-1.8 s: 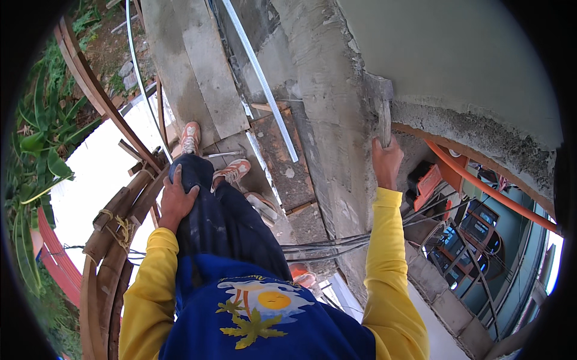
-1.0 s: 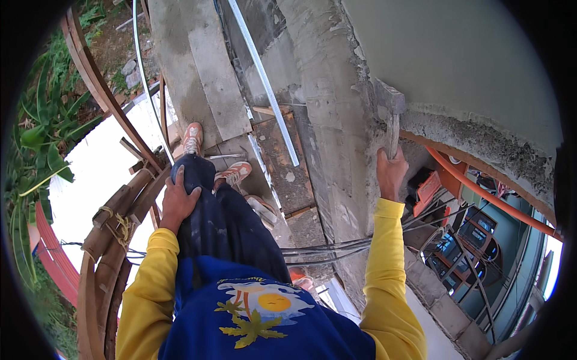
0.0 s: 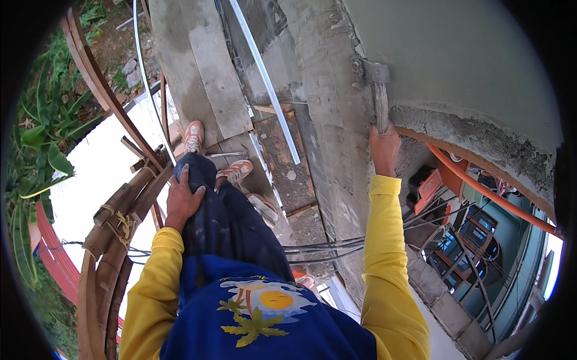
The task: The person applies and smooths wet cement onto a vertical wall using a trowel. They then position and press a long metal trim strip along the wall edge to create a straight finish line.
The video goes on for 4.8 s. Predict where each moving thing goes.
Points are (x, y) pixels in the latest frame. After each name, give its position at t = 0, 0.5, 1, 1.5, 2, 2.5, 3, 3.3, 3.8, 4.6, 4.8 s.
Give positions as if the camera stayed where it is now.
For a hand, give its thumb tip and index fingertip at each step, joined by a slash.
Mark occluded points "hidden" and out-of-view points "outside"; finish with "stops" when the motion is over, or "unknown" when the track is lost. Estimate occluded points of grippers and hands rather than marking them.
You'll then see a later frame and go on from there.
hatchet with wooden handle: (380, 97) (378, 79) (398, 63) (392, 51) (371, 47) (385, 22) (363, 17) (358, 8) (344, 49) (344, 117) (324, 81)
left hand: (203, 189)/(184, 164) (200, 187)/(181, 164) (201, 192)/(182, 169) (204, 189)/(185, 166) (202, 188)/(184, 165) (202, 189)/(183, 166) (202, 189)/(184, 166) (204, 189)/(186, 166) (197, 186)/(178, 164) (188, 190)/(175, 166) (191, 189)/(178, 167)
right hand: (376, 124)/(382, 123) (367, 99)/(378, 109) (377, 88)/(389, 95) (369, 74)/(383, 85) (364, 65)/(383, 76) (363, 45)/(380, 58) (356, 34)/(375, 45) (355, 26)/(375, 37) (321, 67)/(327, 72) (324, 109)/(324, 113) (318, 90)/(322, 93)

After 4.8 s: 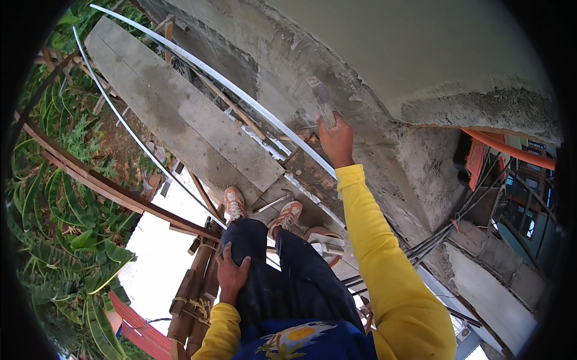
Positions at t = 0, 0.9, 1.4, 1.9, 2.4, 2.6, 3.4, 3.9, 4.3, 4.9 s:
hatchet with wooden handle: (323, 103) (385, 64) (406, 60) (355, 54) (397, 69) (357, 93) (314, 60) (299, 42) (270, 14) (268, 31)
left hand: (248, 259)/(228, 243) (239, 241)/(231, 239) (240, 244)/(233, 241) (245, 242)/(237, 239) (242, 242)/(234, 239) (244, 243)/(236, 239) (254, 238)/(244, 234) (230, 224)/(223, 222) (225, 213)/(224, 213) (224, 203)/(225, 198)
right hand: (322, 116)/(329, 116) (365, 97)/(381, 96) (371, 76)/(387, 76) (352, 81)/(374, 79) (372, 92)/(388, 85) (351, 111)/(370, 105) (307, 81)/(318, 79) (269, 51)/(277, 54) (239, 24)/(260, 20) (246, 43)/(274, 35)

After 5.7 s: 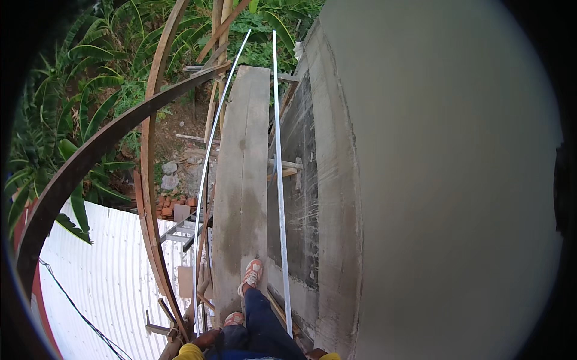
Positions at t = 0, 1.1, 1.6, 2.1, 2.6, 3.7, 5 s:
long silver metal trim strip: (281, 202) (281, 202) (281, 202) (281, 202) (281, 202) (285, 257) (355, 203)
left hand: (222, 332)/(223, 336) (250, 209)/(246, 205) (252, 273)/(252, 262) (227, 270)/(225, 256) (268, 240)/(275, 227) (278, 194)/(276, 199) (330, 152)/(332, 151)
right hand: (302, 352)/(310, 357) (269, 357)/(261, 355) outside (267, 356)/(265, 355) (273, 328)/(274, 329) (280, 308)/(287, 311) (341, 348)/(348, 357)

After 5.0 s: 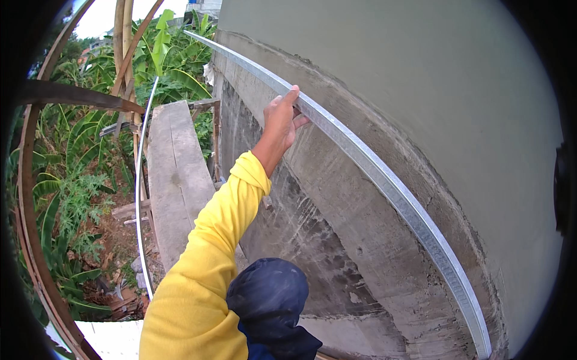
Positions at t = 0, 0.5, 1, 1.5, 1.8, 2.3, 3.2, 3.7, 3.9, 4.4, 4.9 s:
long silver metal trim strip: (370, 160) (404, 137) (420, 155) (436, 182) (443, 204) (446, 207) (430, 197) (402, 136) (399, 131) (405, 139) (415, 166)
left hand: (296, 89)/(298, 94) (340, 69)/(335, 76) (345, 74)/(339, 78) (338, 70)/(330, 72) (324, 65)/(318, 67) (310, 54)/(309, 56) (300, 55)/(301, 60) (319, 69)/(312, 66) (312, 64)/(306, 61) (313, 61)/(304, 56) (345, 75)/(317, 64)

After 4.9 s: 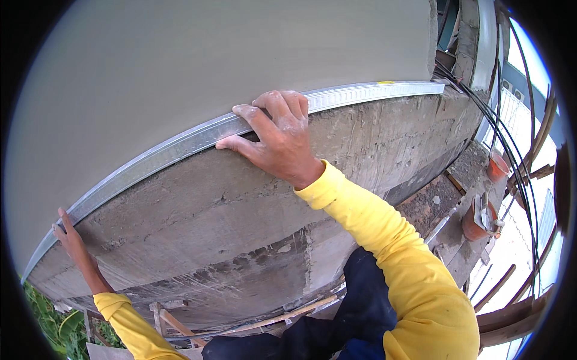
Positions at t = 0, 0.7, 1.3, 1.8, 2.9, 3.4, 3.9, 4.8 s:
long silver metal trim strip: (167, 153) (182, 140) (201, 130) (185, 133) (160, 151) (145, 145) (142, 152) (190, 131)
left hand: (62, 209)/(53, 225) (57, 209)/(54, 220) (53, 212)/(53, 223) (47, 219)/(47, 222) (64, 209)/(59, 226) (69, 208)/(61, 226) (69, 197)/(60, 214) (60, 213)/(54, 223)
right hand: (224, 147)/(243, 112) (310, 122)/(333, 86) (368, 104)/(385, 79) (344, 111)/(366, 85) (364, 96)/(380, 76) unknown

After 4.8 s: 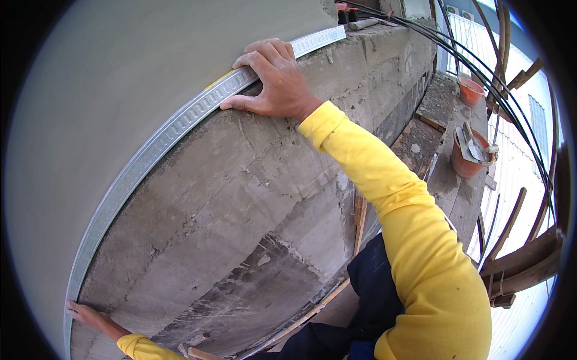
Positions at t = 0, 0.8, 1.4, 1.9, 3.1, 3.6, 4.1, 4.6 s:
long silver metal trim strip: (115, 198) (117, 197) (118, 194) (121, 194) (108, 213) (94, 237) (89, 244) (89, 243)
right hand: (224, 108)/(241, 66) (225, 110)/(241, 67) (226, 106)/(242, 67) (228, 106)/(243, 66) (246, 85)/(249, 58) (259, 79)/(257, 51) (266, 70)/(264, 46) (271, 63)/(270, 41)

